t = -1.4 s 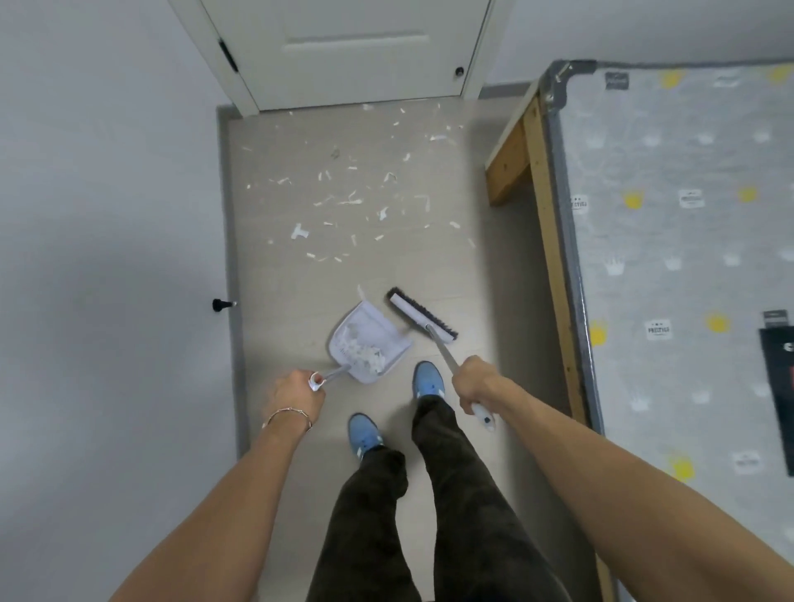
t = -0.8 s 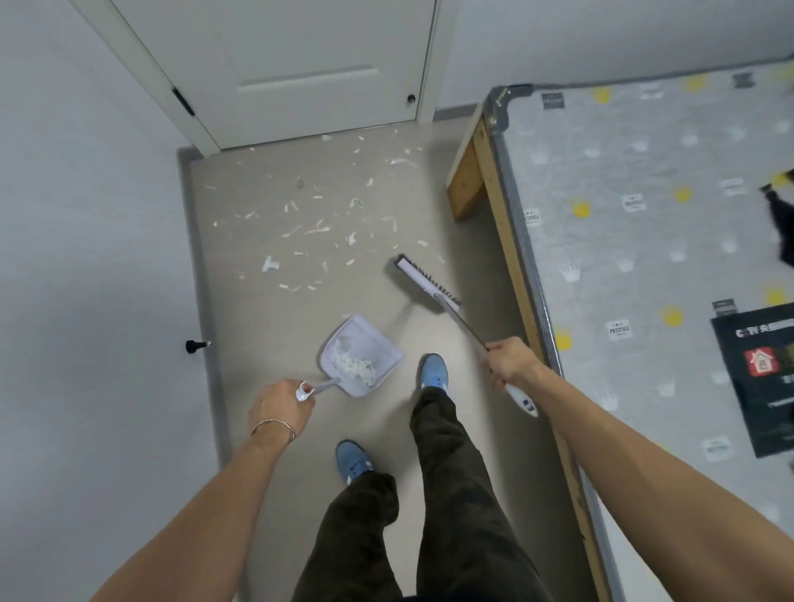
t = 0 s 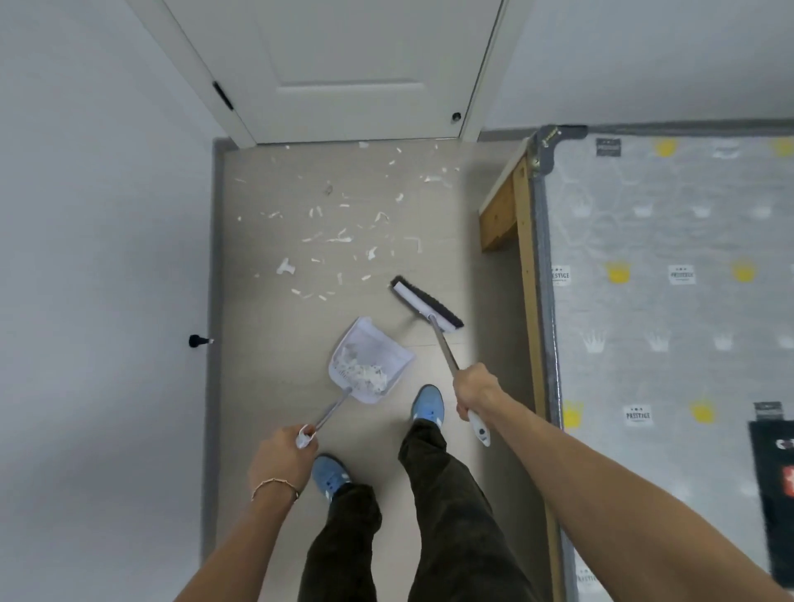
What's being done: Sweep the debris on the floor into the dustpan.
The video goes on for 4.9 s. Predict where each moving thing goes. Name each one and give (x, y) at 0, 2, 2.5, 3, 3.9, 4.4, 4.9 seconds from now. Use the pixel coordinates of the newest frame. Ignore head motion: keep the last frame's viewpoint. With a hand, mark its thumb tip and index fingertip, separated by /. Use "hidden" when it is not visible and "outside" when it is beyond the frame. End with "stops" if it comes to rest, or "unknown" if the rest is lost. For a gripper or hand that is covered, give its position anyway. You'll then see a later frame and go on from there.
long-handled broom: (429, 312) hidden (200, 387) (187, 258) (208, 291) (221, 322) (193, 322)
lavender long-handled dustpan: (370, 361) (202, 472) (164, 461) (158, 353) (168, 359) (176, 377) (162, 384)
left hand: (310, 435)/(311, 450) (143, 556)/(147, 560) (110, 529)/(121, 533) (124, 431)/(134, 440) (112, 415)/(120, 431) (111, 445)/(113, 453) (104, 450)/(102, 465)

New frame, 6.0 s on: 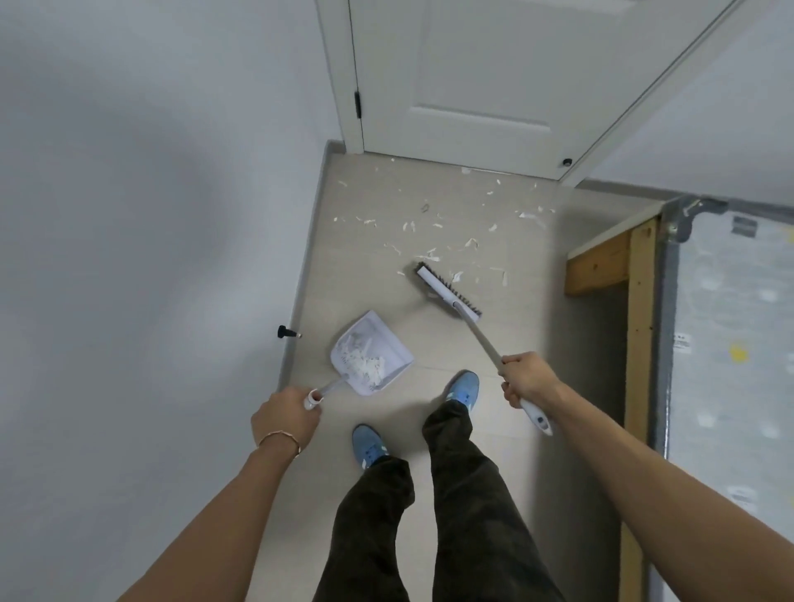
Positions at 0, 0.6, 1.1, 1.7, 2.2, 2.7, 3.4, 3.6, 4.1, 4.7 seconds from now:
long-handled broom: (453, 299) (497, 266) (475, 270) (478, 293) (485, 200) (419, 236) (391, 104) (375, 82) (359, 104) (357, 164)
lavender long-handled dustpan: (371, 354) (446, 302) (443, 298) (449, 298) (419, 259) (398, 247) (352, 191) (354, 187) (354, 185) (345, 197)
left hand: (312, 402)/(312, 416) (392, 339)/(396, 346) (390, 341)/(390, 352) (390, 337)/(392, 348) (375, 299)/(370, 312) (362, 278)/(361, 296) (321, 236)/(329, 249) (320, 229)/(325, 243) (324, 240)/(333, 247) (325, 256)/(333, 262)
right hand: (509, 372)/(498, 372) (524, 331)/(521, 331) (549, 339)/(540, 342) (545, 371)/(535, 369) (520, 259)/(518, 258) (497, 290)/(488, 289) (448, 163)/(444, 163) (423, 128)/(422, 133) (407, 155)/(406, 149) (444, 179)/(440, 188)

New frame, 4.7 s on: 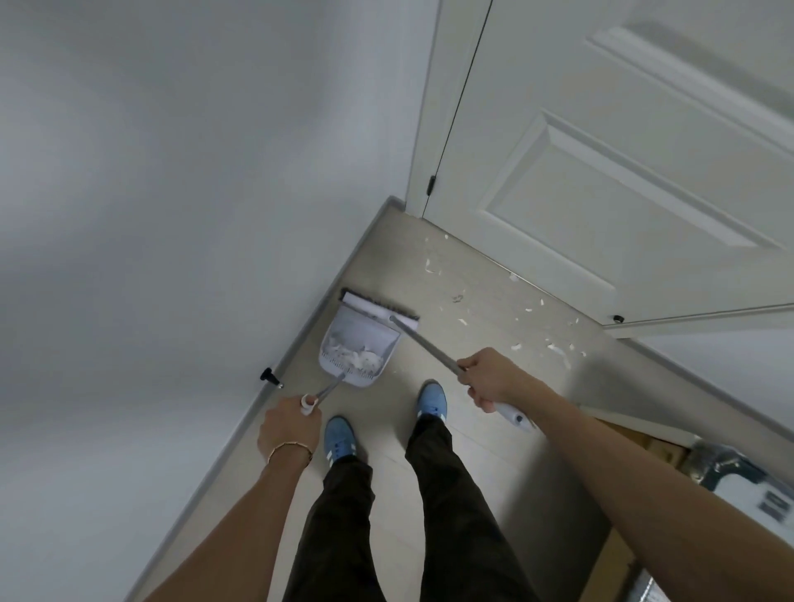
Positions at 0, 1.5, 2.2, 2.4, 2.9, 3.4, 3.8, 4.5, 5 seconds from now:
long-handled broom: (386, 315) (387, 317) (469, 271) (503, 275) (539, 278) (502, 307) (472, 320) (449, 358) (609, 346)
lavender long-handled dustpan: (360, 344) (374, 328) (382, 334) (405, 322) (452, 320) (448, 326) (435, 337) (412, 360) (464, 350)
left hand: (311, 406)/(316, 417) (316, 370)/(320, 388) (318, 383)/(315, 403) (340, 368)/(336, 386) (388, 347)/(382, 361) (385, 349)/(374, 361) (369, 358)/(360, 369) (345, 371)/(340, 383) (393, 361)/(383, 370)
right hand: (467, 380)/(460, 379) (469, 388)/(461, 388) (510, 355)/(502, 352) (546, 350)/(542, 349) (575, 352)/(570, 354) (519, 408)/(517, 404) (525, 438)/(514, 429) (488, 472)/(479, 461) (609, 434)/(611, 431)

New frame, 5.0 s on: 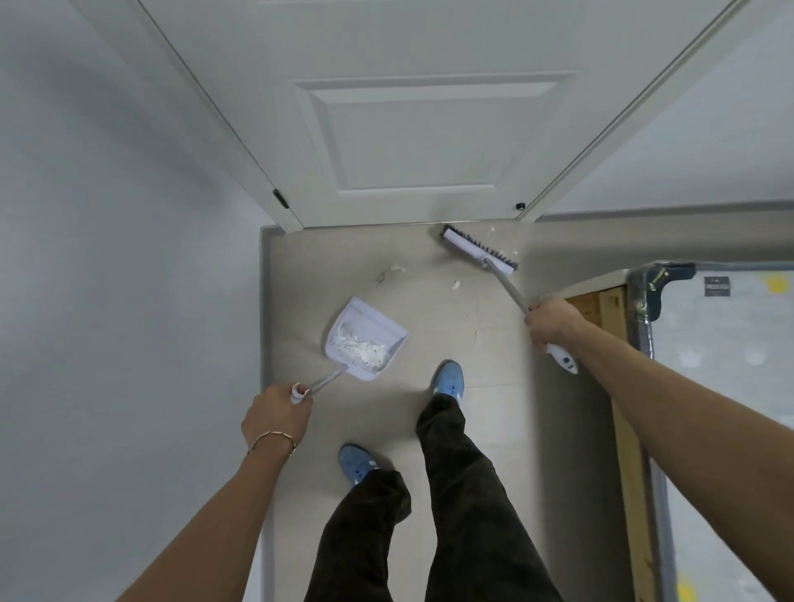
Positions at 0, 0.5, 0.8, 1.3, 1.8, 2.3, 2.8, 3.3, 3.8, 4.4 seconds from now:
long-handled broom: (481, 254) (469, 243) (437, 258) (435, 268) (565, 223) (539, 237) (467, 236) (420, 247) (452, 308) (420, 341)
lavender long-handled dustpan: (365, 340) (378, 305) (382, 305) (389, 312) (450, 302) (455, 288) (423, 303) (372, 324) (356, 345) (334, 355)
left hand: (302, 395)/(300, 408) (306, 355)/(301, 371) (313, 358)/(309, 372) (327, 370)/(320, 389) (382, 354)/(374, 367) (385, 338)/(377, 352) (355, 362)/(351, 377) (300, 397)/(299, 412) (271, 402)/(262, 420) (256, 405)/(244, 419)
right hand: (523, 332)/(528, 326) (503, 314)/(500, 316) (477, 342)/(477, 335) (523, 350)/(514, 341) (612, 305)/(609, 297) (565, 318)/(559, 321) (538, 311)/(531, 313) (482, 312)/(481, 309) (543, 400)/(536, 397) (420, 442)/(422, 435)

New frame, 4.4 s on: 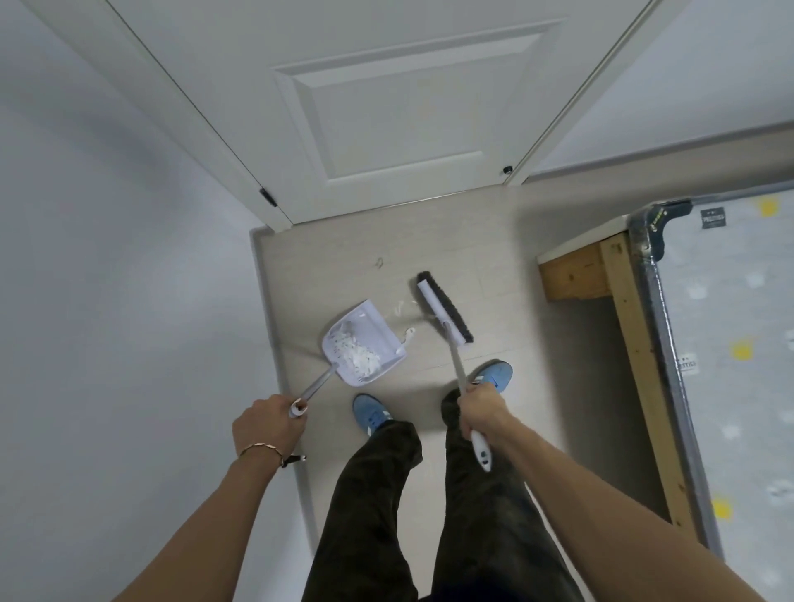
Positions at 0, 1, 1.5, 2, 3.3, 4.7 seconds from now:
long-handled broom: (444, 317) (379, 338) (433, 264) (467, 275) (395, 328) (455, 324)
lavender long-handled dustpan: (362, 344) (348, 352) (364, 348) (396, 336) (346, 372) (391, 424)
left hand: (296, 405)/(286, 421) (292, 409)/(286, 424) (307, 410)/(303, 429) (344, 407)/(340, 423) (308, 437)/(302, 448) (367, 523)/(376, 539)
right hand: (463, 413)/(462, 406) (424, 437)/(422, 427) (508, 341)/(499, 330) (507, 352)/(504, 349) (496, 386)/(484, 383) (542, 339)/(544, 343)

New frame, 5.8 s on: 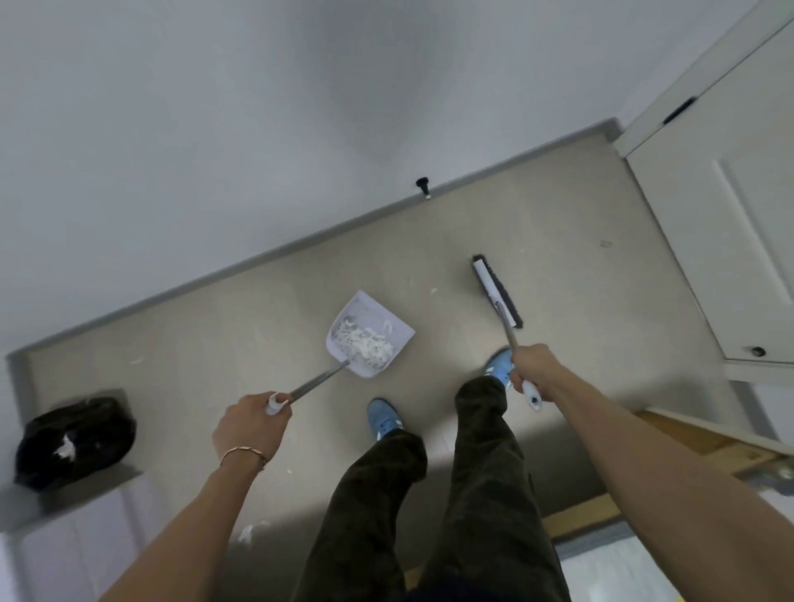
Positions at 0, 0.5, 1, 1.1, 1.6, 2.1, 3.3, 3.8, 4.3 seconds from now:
long-handled broom: (498, 299) (444, 299) (423, 301) (411, 302) (292, 356) (335, 310) (532, 397) (434, 466) (205, 497)
lavender long-handled dustpan: (368, 335) (326, 367) (310, 363) (308, 360) (287, 366) (267, 395) (343, 398) (244, 461) (90, 545)
left hand: (281, 402)/(284, 412) (245, 439)/(250, 447) (248, 434)/(250, 448) (245, 429)/(248, 443) (233, 426)/(239, 436) (217, 468)/(224, 474) (224, 487)/(229, 484) (127, 559)/(136, 553) outside
right hand: (519, 367)/(518, 367) (514, 382)/(502, 384) (451, 361)/(450, 362) (429, 379)/(429, 382) (365, 403)/(357, 401) (393, 364)/(385, 367) (585, 491)/(574, 485) (450, 539)/(440, 545) (216, 559)/(203, 566)

